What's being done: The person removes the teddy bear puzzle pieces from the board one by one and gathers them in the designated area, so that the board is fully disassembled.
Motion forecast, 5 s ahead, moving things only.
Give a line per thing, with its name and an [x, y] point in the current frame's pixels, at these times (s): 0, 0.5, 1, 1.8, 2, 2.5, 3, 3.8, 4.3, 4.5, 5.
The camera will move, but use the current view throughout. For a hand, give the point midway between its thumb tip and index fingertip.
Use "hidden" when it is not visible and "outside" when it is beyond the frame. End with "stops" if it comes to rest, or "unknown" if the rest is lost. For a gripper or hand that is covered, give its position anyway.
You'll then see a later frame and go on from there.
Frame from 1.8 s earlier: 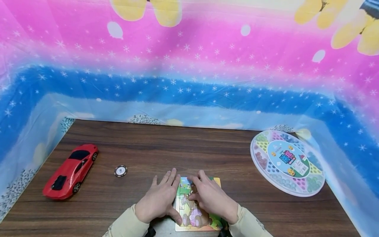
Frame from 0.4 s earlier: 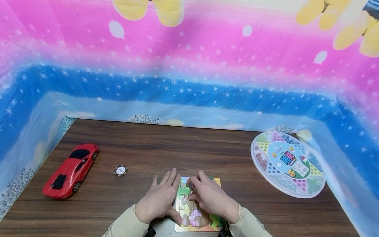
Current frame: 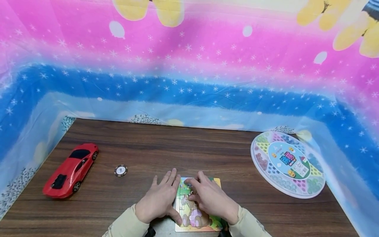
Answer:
blue and green corner puzzle piece: [185, 188] [185, 188] [185, 188] [185, 188] [185, 188] [185, 188] [185, 188] [185, 188] [186, 187] [187, 188] [219, 174]
right hand: [183, 186] [183, 186] [183, 186] [185, 187] [185, 186] [185, 185] [185, 185] [184, 185] [185, 186] [187, 182] [216, 167]

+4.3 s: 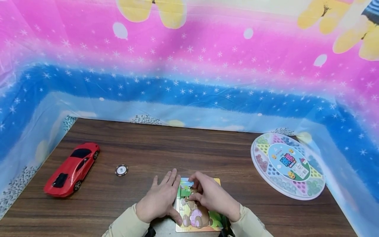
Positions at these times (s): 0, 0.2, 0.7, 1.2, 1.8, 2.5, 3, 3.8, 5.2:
teddy bear puzzle board: [200, 205] [200, 205] [200, 205] [200, 203] [197, 201] [194, 200] stops
blue and green corner puzzle piece: [187, 188] [187, 188] [219, 175] [231, 180] [227, 181] [224, 181] [223, 180] hidden [223, 179]
left hand: [178, 195] [178, 195] [178, 193] [178, 192] [176, 189] [174, 188] stops
right hand: [185, 186] [187, 182] [216, 168] [226, 173] [222, 175] [219, 175] [219, 174] [195, 176] [191, 181]

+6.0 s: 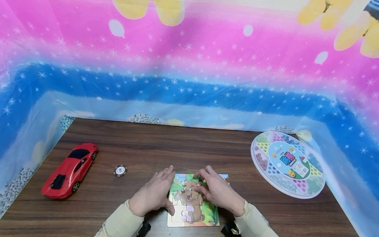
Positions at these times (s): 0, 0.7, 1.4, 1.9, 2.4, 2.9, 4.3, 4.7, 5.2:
brown and green bear-head puzzle piece: [192, 183] [192, 182] [193, 183] [210, 172] [240, 179] [238, 180] [237, 179] [235, 180] [238, 178]
right hand: [191, 180] [191, 181] [191, 181] [209, 167] [235, 170] [233, 173] [233, 172] [228, 170] [199, 178]

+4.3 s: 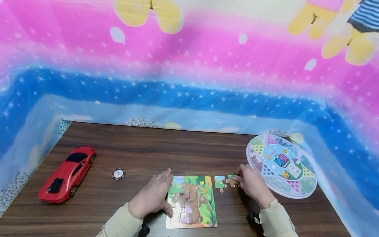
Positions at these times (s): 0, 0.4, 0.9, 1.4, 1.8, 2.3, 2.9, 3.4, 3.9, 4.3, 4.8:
green puzzle piece with yellow butterfly: [203, 185] [203, 185] [203, 185] [203, 185] [203, 185] [203, 185] [203, 184] [202, 182] [249, 177] [247, 179] [246, 179]
right hand: [230, 174] [225, 171] [197, 180] [198, 185] [199, 183] [200, 182] [198, 184] [199, 179] [242, 171] stops

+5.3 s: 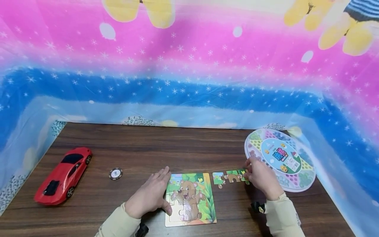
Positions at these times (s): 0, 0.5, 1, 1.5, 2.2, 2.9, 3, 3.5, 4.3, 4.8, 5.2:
right hand: [239, 168] [225, 166] [196, 181] [185, 187] [182, 188] stops

